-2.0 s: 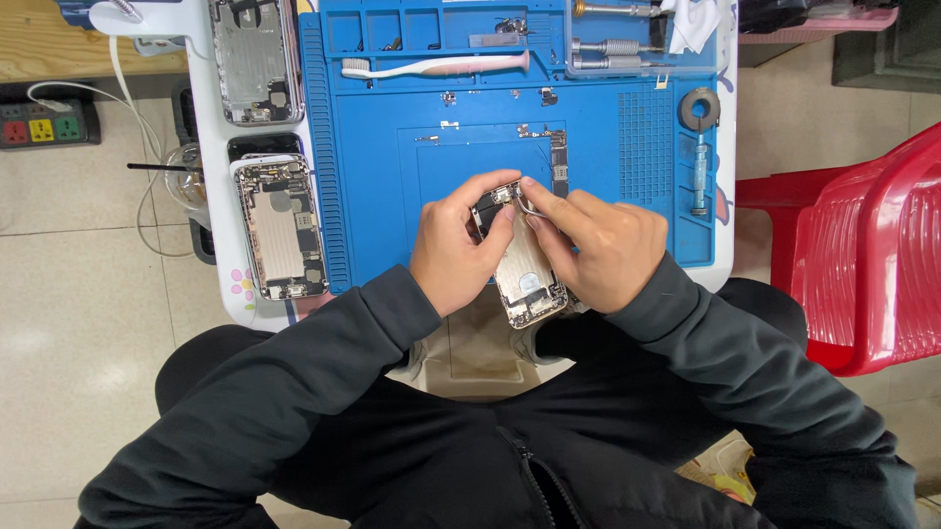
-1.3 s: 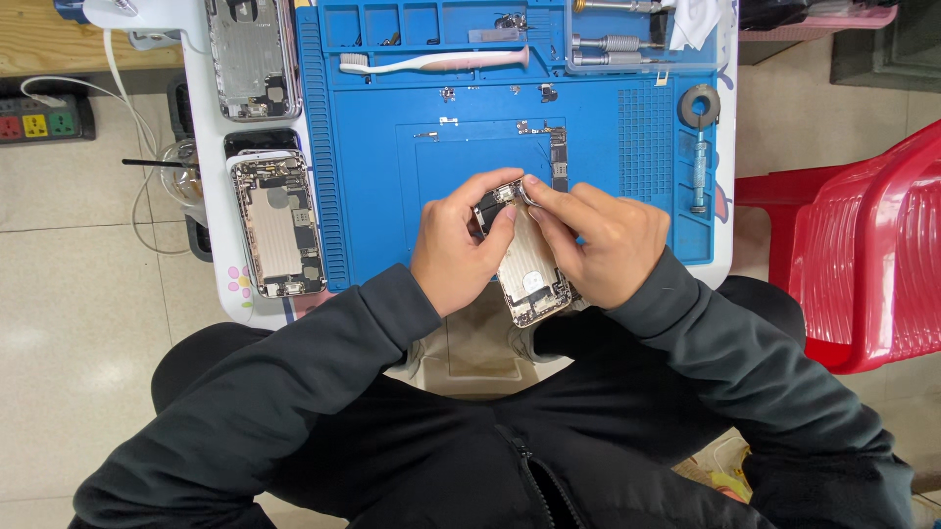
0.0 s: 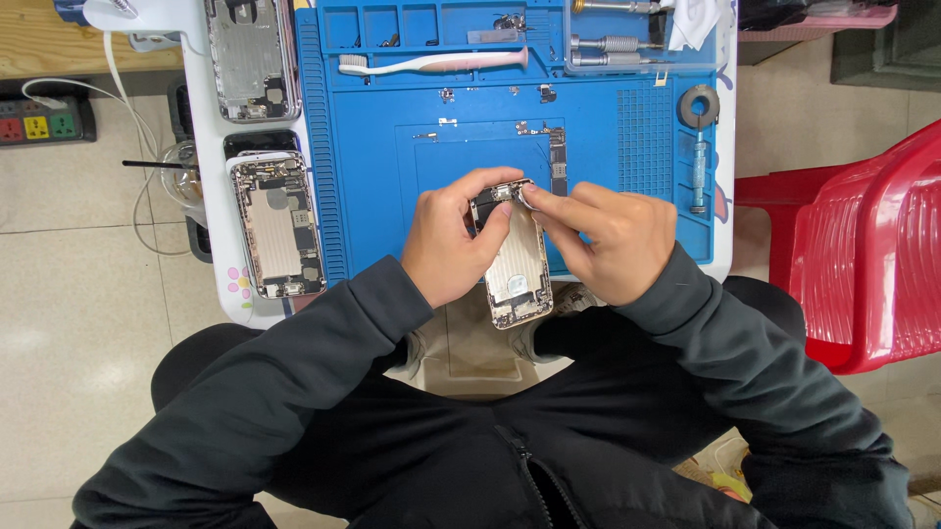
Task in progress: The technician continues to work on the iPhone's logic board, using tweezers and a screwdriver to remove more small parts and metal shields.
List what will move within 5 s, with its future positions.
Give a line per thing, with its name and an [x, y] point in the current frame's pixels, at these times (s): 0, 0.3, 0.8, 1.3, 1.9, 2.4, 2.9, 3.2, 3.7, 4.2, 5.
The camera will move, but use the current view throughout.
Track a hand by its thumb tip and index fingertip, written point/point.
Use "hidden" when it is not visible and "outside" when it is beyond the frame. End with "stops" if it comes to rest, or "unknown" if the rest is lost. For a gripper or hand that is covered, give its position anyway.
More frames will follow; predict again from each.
open silver iPhone rear housing: [513, 254] [512, 249] [476, 205] [439, 174] [462, 174] [470, 175] [457, 173] stops
curved metal tweezers: [559, 222] [560, 221] [595, 203] [598, 202] [603, 191] [607, 187] [594, 201] [585, 207] [596, 203] [581, 205] [598, 109]
small phone component with thin cable: [522, 190] [526, 187] [549, 177] [553, 185] [559, 170] [566, 162] [547, 170] [536, 173] [529, 184] [530, 187] [539, 193]
left hand: [497, 207]/[518, 176] [497, 201]/[519, 168] [480, 159]/[461, 115] [474, 139]/[472, 107] [498, 157]/[514, 131] [503, 165]/[513, 155] [545, 184]/[557, 163] [536, 183]/[546, 165] [528, 191]/[538, 176] [528, 193]/[539, 181] [531, 200]/[542, 190]
right hand: [548, 207]/[526, 192] [550, 205]/[529, 191] [560, 195]/[547, 175] [574, 202]/[559, 175] [572, 190]/[564, 164] [578, 178]/[572, 156] [576, 189]/[549, 169] [565, 202]/[537, 176] [572, 198]/[568, 183] [565, 200]/[555, 193] [579, 99]/[567, 87]

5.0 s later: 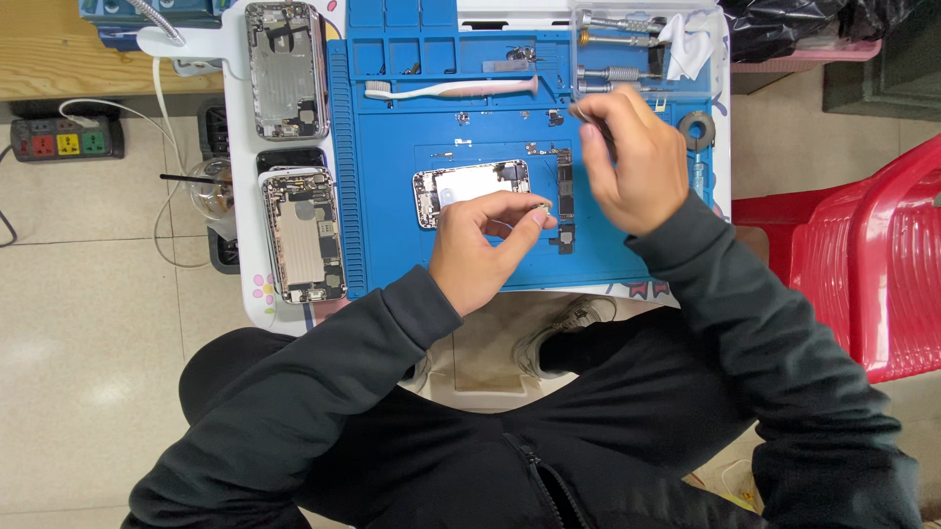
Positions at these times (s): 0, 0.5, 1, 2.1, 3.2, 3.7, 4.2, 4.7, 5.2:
curved metal tweezers: [600, 132] [518, 77] [520, 68] outside [531, 8] [532, 7] [606, 146] [601, 180] [582, 195]
small phone component with thin cable: [547, 207] [552, 223] [553, 226] [553, 223] [555, 223] [549, 216] [536, 194] [524, 183] [526, 187]
pink and white toothbrush: [453, 90] [453, 90] [450, 81] [534, 10] [498, 14] stops
left hand: [540, 213]/[549, 205] [542, 229]/[556, 228] [546, 233]/[559, 232] [542, 232]/[559, 230] [545, 234]/[559, 233] [541, 226]/[552, 223] [528, 204]/[540, 193] [522, 192]/[532, 180] [521, 192]/[532, 183]
right hand: [583, 124]/[572, 113] [495, 81]/[503, 67] [506, 71]/[505, 45] [555, 8]/outside [526, 14]/[514, 6] [525, 16]/outside [601, 142]/[602, 134] [586, 180]/[576, 159] [578, 193]/[570, 187]

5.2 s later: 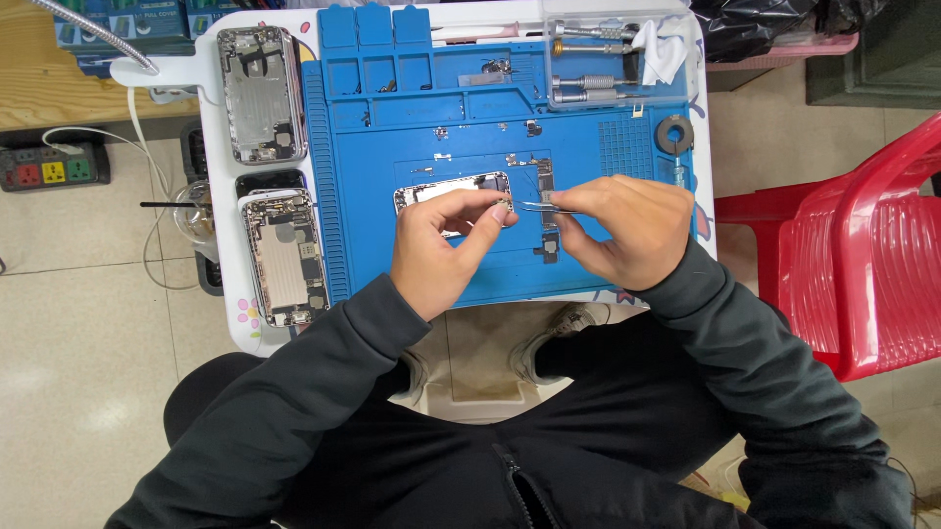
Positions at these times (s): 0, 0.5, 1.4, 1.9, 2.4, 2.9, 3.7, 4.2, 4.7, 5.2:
curved metal tweezers: [562, 210] [554, 211] [539, 166] [422, 108] [412, 103] [467, 90] [563, 175] [553, 209] [546, 207] [545, 207]
left hand: [501, 210]/[512, 199] [507, 213]/[512, 199] [519, 226]/[520, 213] [518, 228]/[526, 217] [512, 230]/[527, 218] [509, 227]/[524, 214] [492, 201]/[508, 198] [500, 207]/[513, 202] stops
right hand: [558, 208]/[549, 203] [555, 207]/[547, 204] [535, 161]/[523, 160] [420, 105]/[417, 106] [407, 102]/[403, 99] [461, 99]/[441, 92] [565, 176]/[549, 157] [550, 202]/[539, 195] stops

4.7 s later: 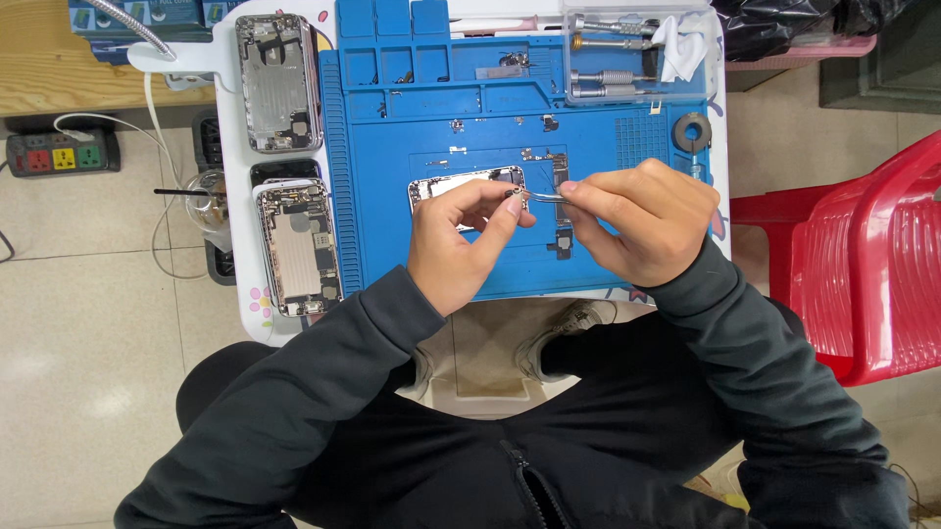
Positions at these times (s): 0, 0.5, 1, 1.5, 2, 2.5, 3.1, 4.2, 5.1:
curved metal tweezers: [566, 200] [564, 200] [566, 200] [566, 202] [565, 202] [567, 198] [509, 106] [467, 84] [579, 176]
small phone component with thin cable: [520, 194] [521, 196] [521, 195] [521, 197] [520, 198] [523, 203] [527, 209] [532, 222] [505, 171]
left hand: [518, 199]/[532, 195] [518, 201]/[531, 199] [519, 201]/[532, 200] [518, 204]/[531, 202] [520, 205]/[532, 203] [523, 209]/[534, 210] [527, 218]/[538, 221] [529, 231]/[540, 233] [497, 174]/[511, 175]
right hand: [571, 194]/[558, 189] [570, 195]/[557, 192] [571, 195]/[558, 191] [570, 199]/[562, 195] [571, 198]/[561, 197] [572, 193]/[561, 190] [494, 103]/[490, 106] [456, 85]/[455, 81] [563, 170]/[552, 163]

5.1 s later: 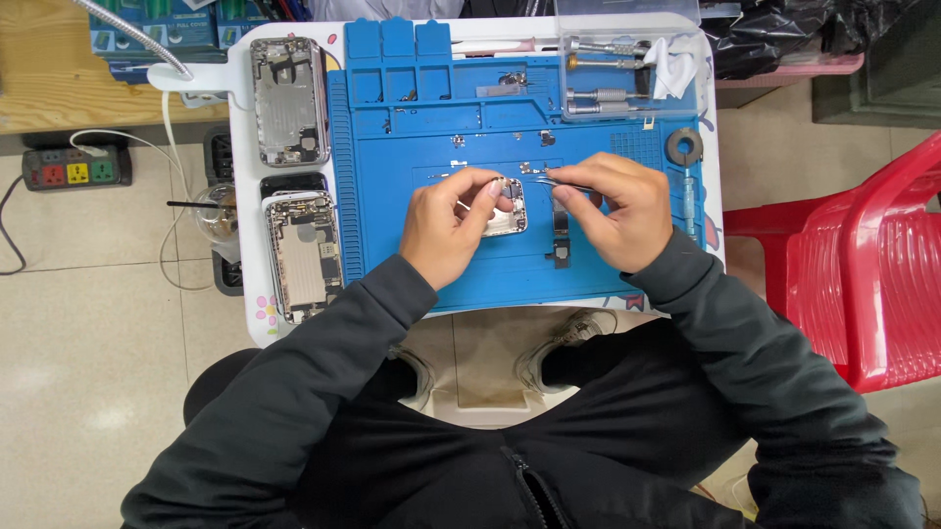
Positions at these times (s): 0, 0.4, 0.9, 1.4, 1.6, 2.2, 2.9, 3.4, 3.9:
curved metal tweezers: [573, 187] [571, 193] [565, 203] [569, 203] [568, 203] [567, 204] [566, 205] [567, 211] [573, 211]
small phone component with thin cable: [503, 182] [507, 189] [517, 196] [515, 194] [515, 194] [520, 197] [522, 204] [520, 201] [530, 204]
left hand: [494, 185]/[508, 187] [501, 190]/[513, 194] [511, 198]/[527, 206] [511, 197]/[527, 203] [512, 199]/[528, 206] [514, 201]/[529, 207] [515, 205]/[527, 205] [520, 205]/[528, 200] [525, 208]/[538, 207]
right hand: [559, 181]/[548, 174] [554, 189]/[543, 179] [547, 199]/[537, 187] [549, 199]/[541, 188] [548, 199]/[540, 189] [548, 200]/[538, 191] [556, 201]/[543, 199] [545, 204]/[533, 204] [545, 209]/[538, 209]

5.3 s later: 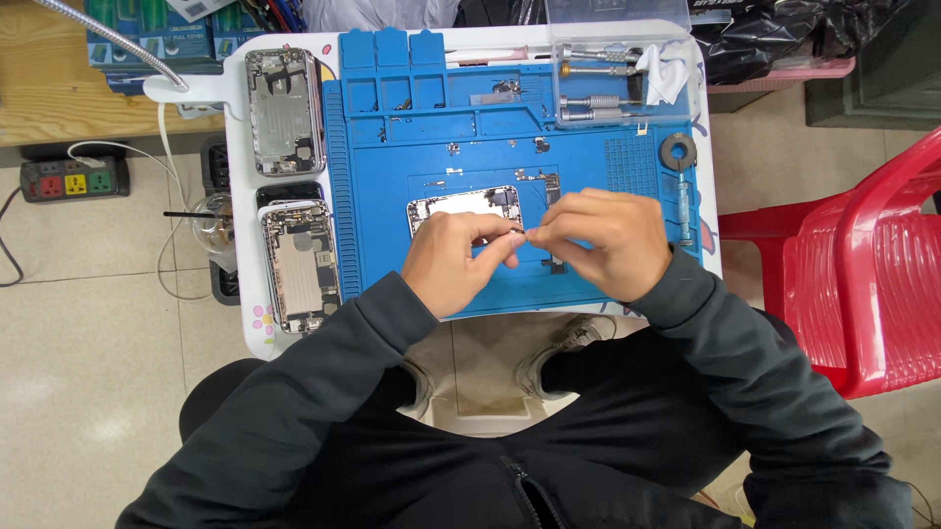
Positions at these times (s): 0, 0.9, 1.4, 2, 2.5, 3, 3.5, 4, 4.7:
small phone component with thin cable: [522, 232] [520, 247] [524, 252] [524, 256] [523, 253] [521, 252] [523, 254] [521, 250] [520, 245]
left hand: [517, 235]/[528, 238] [511, 250]/[524, 258] [512, 257]/[524, 269] [514, 260]/[527, 269] [516, 256]/[528, 271] [516, 255]/[530, 264] [515, 257]/[530, 267] [512, 251]/[525, 260] [511, 252]/[521, 253]
right hand: [542, 235]/[539, 247] [526, 249]/[525, 251] stops

